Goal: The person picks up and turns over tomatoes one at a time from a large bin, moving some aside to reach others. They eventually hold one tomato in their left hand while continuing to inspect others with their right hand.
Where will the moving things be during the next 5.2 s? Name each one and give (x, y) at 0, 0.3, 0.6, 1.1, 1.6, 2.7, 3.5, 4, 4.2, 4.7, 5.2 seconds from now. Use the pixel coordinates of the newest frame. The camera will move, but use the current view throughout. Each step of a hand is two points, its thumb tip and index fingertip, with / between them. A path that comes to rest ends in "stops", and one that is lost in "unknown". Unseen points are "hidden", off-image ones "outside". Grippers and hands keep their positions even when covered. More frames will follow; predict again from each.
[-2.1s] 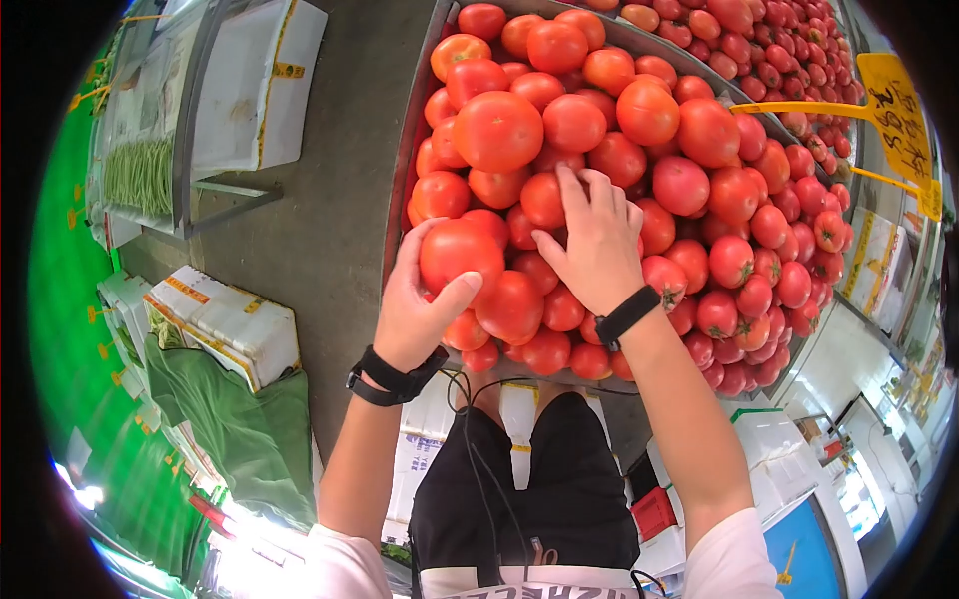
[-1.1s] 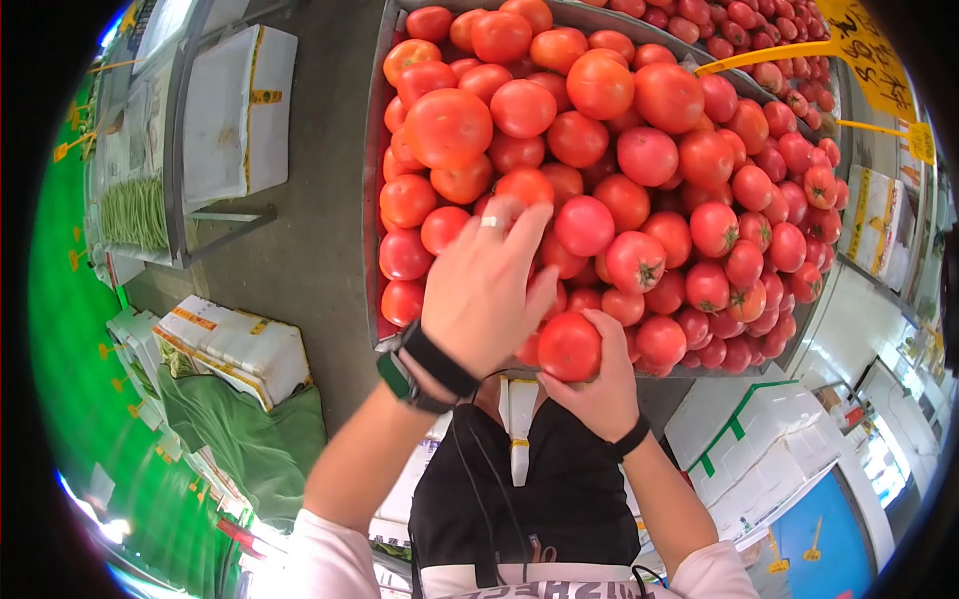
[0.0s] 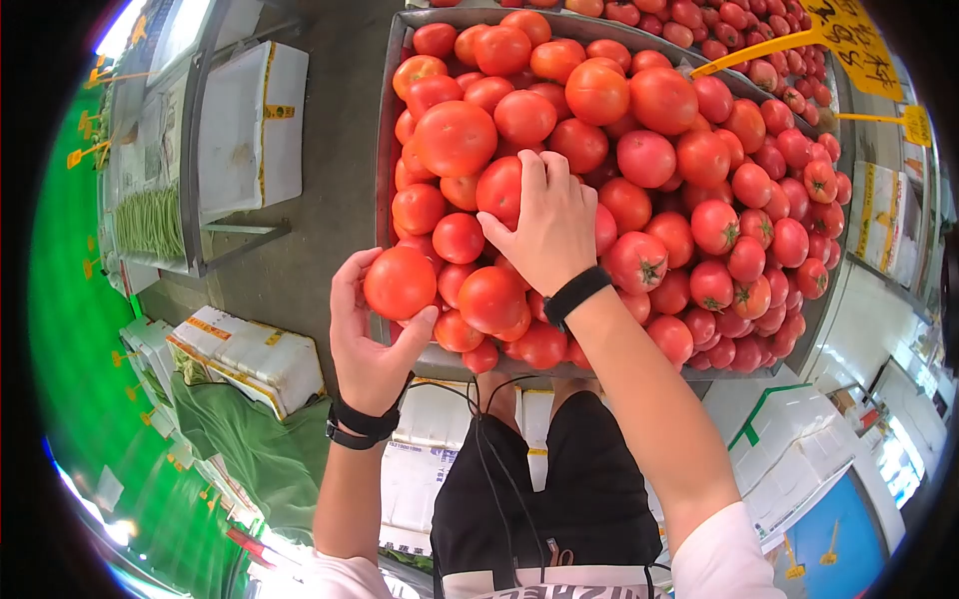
medium red tomato: (400, 283) (416, 295) (448, 295) (550, 272) (552, 252) (548, 236) stops
bright pink tomato: (601, 228) (591, 228) (582, 228) (598, 207) (569, 164) (591, 186) (591, 186) (589, 187) (603, 205) (597, 233) (603, 247)
pink tomato with green stem: (637, 262) (637, 262) hidden hidden hidden (607, 252) (564, 342) (585, 310) (593, 309) (587, 306) (585, 302)
left hand: (430, 312)/(377, 251) (444, 327)/(395, 261) (474, 330)/(430, 266) (557, 302)/(542, 240) (551, 285)/(541, 229) (542, 311)/(543, 261) (587, 372)/(551, 304) (585, 345)/(596, 282) (591, 338)/(600, 279) (588, 331)/(590, 276) (578, 346)/(584, 293)
right hand: (487, 219)/(524, 153) (528, 232)/(558, 160) (579, 257)/(584, 194) (578, 227)/(607, 169) (561, 187)/(572, 132) (606, 284)/(620, 212) (579, 343)/(590, 309) (573, 209)/(594, 157) (586, 226)/(615, 170) (585, 257)/(598, 202) (595, 269)/(599, 214)

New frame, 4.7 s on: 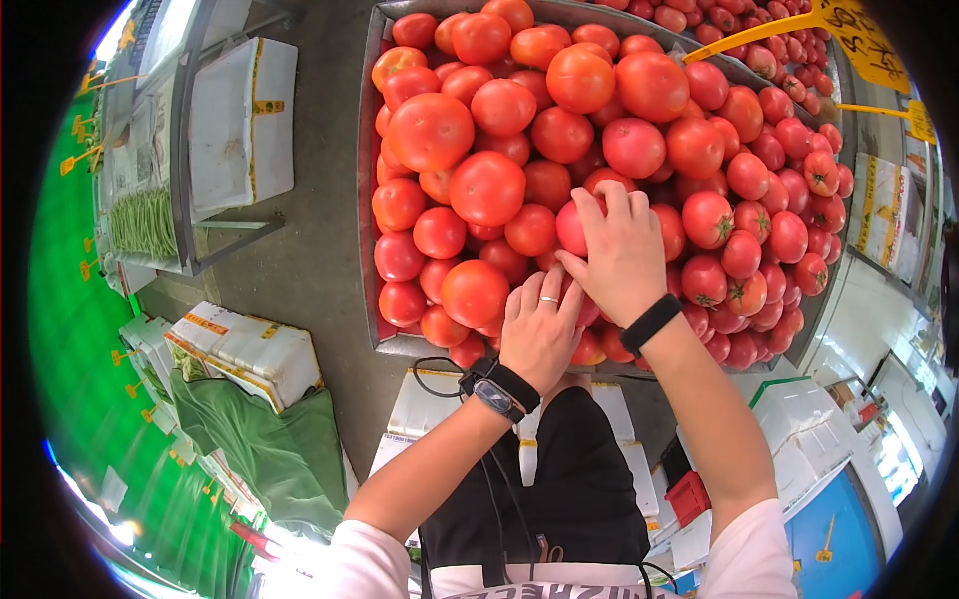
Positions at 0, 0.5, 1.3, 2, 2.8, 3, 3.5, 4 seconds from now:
bright pink tomato: (581, 226) (588, 241) (573, 181) (553, 171) stops
pink-red tomato with green stem: (707, 219) (707, 219) (707, 219) (707, 219) (707, 219) (707, 219) (706, 218) (593, 289)
left hand: (574, 327)/(574, 271) (561, 344)/(566, 290) (552, 343)/(558, 300) (550, 344)/(561, 301) (569, 342)/(577, 286) (573, 333)/(579, 275) (575, 326)/(583, 264) (613, 309)/(585, 247)
right hand: (569, 252)/(581, 195) (579, 264)/(582, 207) (573, 212)/(562, 150) (556, 203)/(550, 135) (631, 107)/(657, 40) (674, 132)/(699, 81) (700, 247)/(713, 187) (595, 335)/(607, 240)

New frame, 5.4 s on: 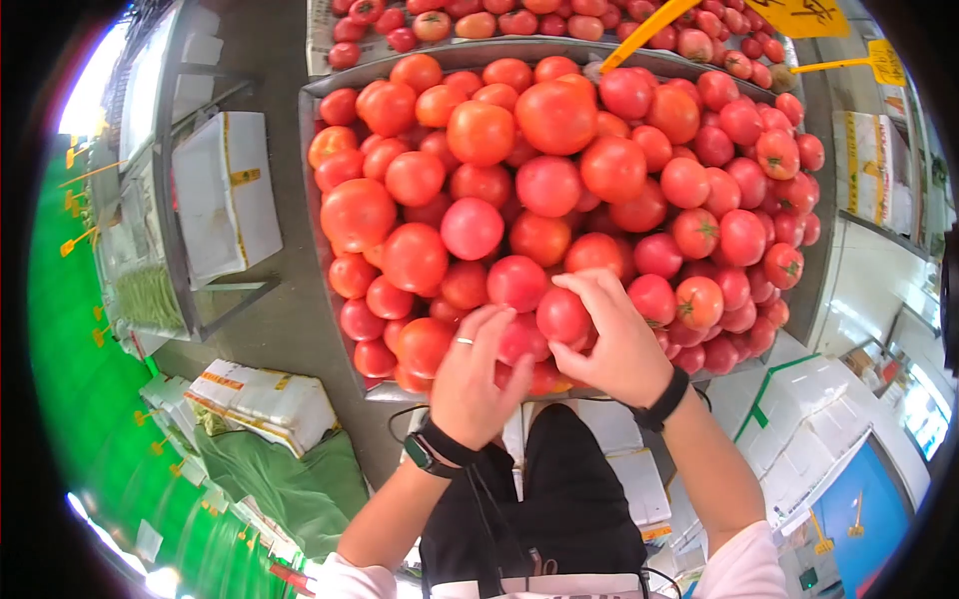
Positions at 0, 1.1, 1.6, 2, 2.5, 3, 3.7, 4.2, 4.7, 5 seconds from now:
small red tomato: (563, 314) (471, 334) (514, 397) (519, 378) (518, 383) hidden hidden hidden hidden hidden
orange-pink tomato with green stem: (698, 302) (695, 300) (697, 304) (699, 318) (581, 399) (574, 320) (571, 310) stops
pink tomato with white speck: (652, 299) (652, 299) (652, 299) (652, 299) (652, 299) (650, 299) (624, 237) (583, 231) (569, 241) (566, 243)
left hand: (529, 359)/(509, 309) (480, 357)/(470, 311) (529, 414)/(503, 377) (522, 399)/(509, 366) (593, 435)/(572, 365) (569, 353)/(588, 297) (581, 340)/(581, 284) (582, 339)/(578, 282) (571, 337)/(569, 291) (545, 320)/(535, 279)
right hand: (560, 347)/(559, 278) (682, 317)/(695, 274) (687, 323)/(701, 271) (692, 332)/(720, 282) (610, 385)/(585, 369) (641, 305)/(676, 287) (612, 267)/(647, 207) (578, 262)/(589, 211) (575, 276)/(577, 225) (575, 278)/(576, 220)

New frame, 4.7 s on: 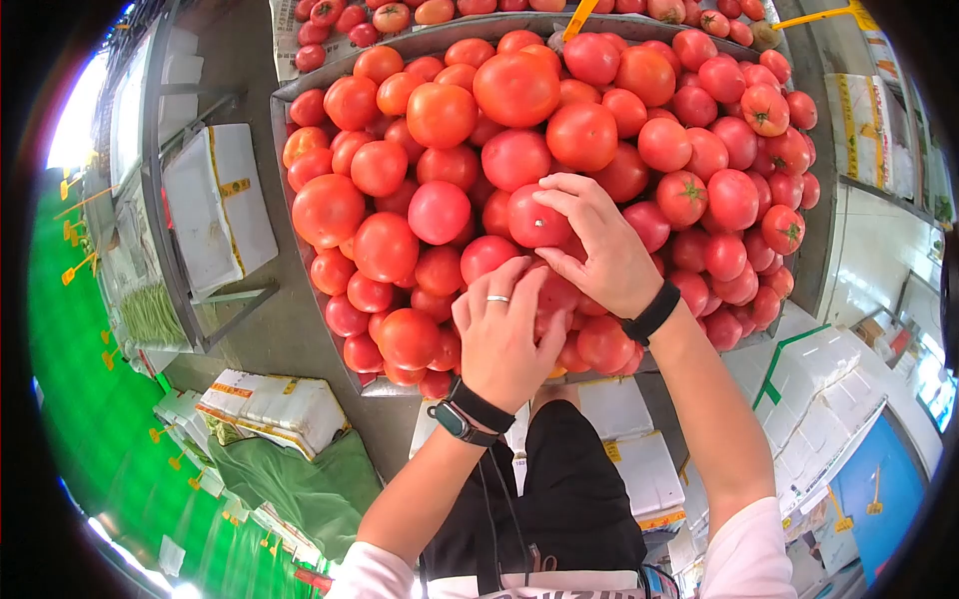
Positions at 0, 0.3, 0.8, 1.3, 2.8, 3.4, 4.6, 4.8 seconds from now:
pink tomato with white speck: (539, 216) (537, 218) (547, 285) (550, 318) (572, 306) (510, 227) (539, 216) (539, 217)
smooth pink-red tomato: (731, 199) (731, 199) (731, 199) (731, 199) (731, 199) (734, 194) (648, 213) (617, 201)
left hand: (551, 317)/(542, 268) (519, 300)/(503, 257) (537, 334)/(494, 260) (568, 380)/(515, 281) (597, 375)/(551, 255) (519, 257)/(499, 179) (550, 255)/(541, 188) (537, 261)/(520, 195)
right hand: (548, 252)/(541, 196) (548, 254)/(541, 190) (557, 330)/(560, 246) (564, 377)/(556, 317) (582, 357)/(593, 261) (702, 223)/(720, 179) (629, 237)/(675, 179) (599, 230)/(623, 169)

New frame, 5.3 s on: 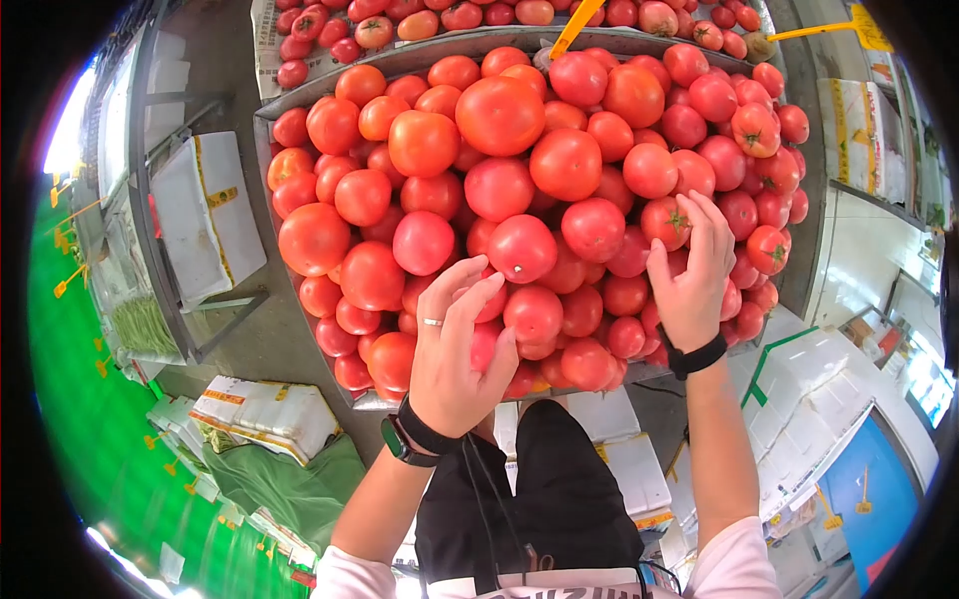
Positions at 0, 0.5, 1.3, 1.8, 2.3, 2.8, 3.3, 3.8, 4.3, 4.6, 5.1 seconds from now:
red tomato with star-shaped stem: (667, 223) (669, 228) (609, 289) stops
small pink-red tomato: hidden hidden (716, 275) (709, 279) (565, 415) (536, 381) (534, 379) (534, 379) hidden hidden hidden
left hand: (502, 334)/(496, 277) (512, 347)/(522, 300) (533, 345)/(542, 307) (531, 362)/(545, 336) (571, 442)/(547, 392) (546, 420)/(513, 379) (547, 428)/(515, 383) (557, 432)/(544, 391) (580, 408)/(573, 367) (591, 388)/(584, 340) (600, 389)/(583, 342)
right hand: (655, 244)/(681, 199) (653, 244)/(683, 196) (640, 286)/(658, 256) (690, 302)/(718, 253) (564, 448)/(574, 389) (539, 423)/(545, 383) (576, 399)/(595, 362) (575, 396)/(595, 352) (595, 391)/(596, 341) (639, 401)/(651, 356) (668, 364)/(690, 325)

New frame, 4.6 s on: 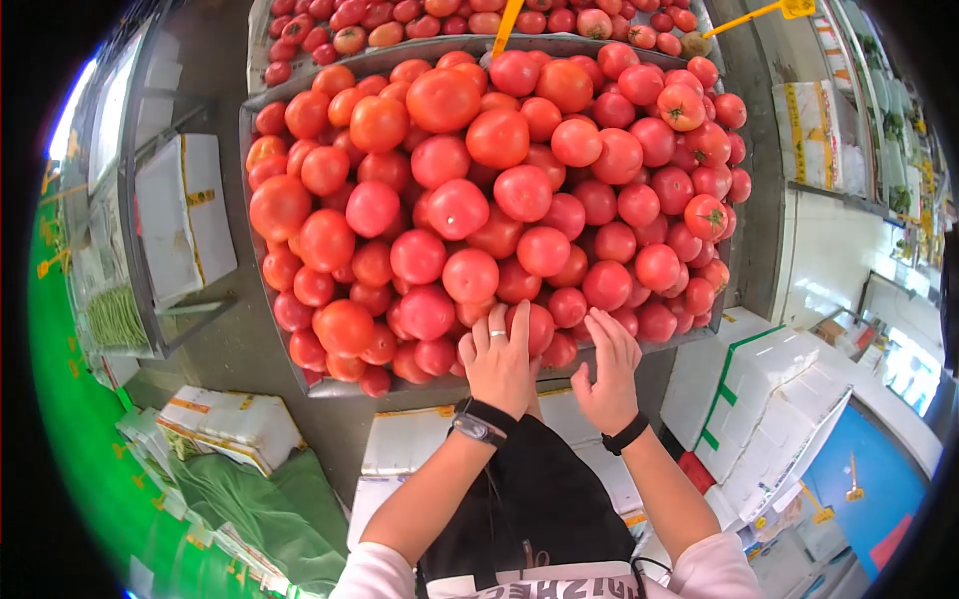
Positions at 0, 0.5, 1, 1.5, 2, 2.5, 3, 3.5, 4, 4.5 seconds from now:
deep pink tomato: (607, 285) (607, 285) (609, 288) (625, 297) (629, 308) (612, 316) (607, 357) (623, 408) (622, 391) (634, 389)
round coral-red tomato: (656, 267) (656, 267) (656, 267) (656, 267) (656, 267) (656, 267) (656, 265) (617, 289) stops
left hand: (536, 359)/(523, 303) (544, 359)/(523, 306) (545, 358)/(527, 306) (605, 345)/(580, 280) (636, 353)/(611, 275) (616, 363)/(590, 283) (624, 393)/(604, 315) (641, 440)/(628, 372) (640, 438)/(628, 348) (649, 440)/(638, 338)
right hand: (585, 368)/(591, 316) (612, 330)/(628, 283) (601, 311)/(611, 263) (646, 299)/(626, 263) (650, 339)/(641, 267) (639, 349)/(632, 276) (645, 289)/(667, 238) (600, 312)/(629, 267) (680, 258)/(721, 214) (686, 227)/(718, 193)

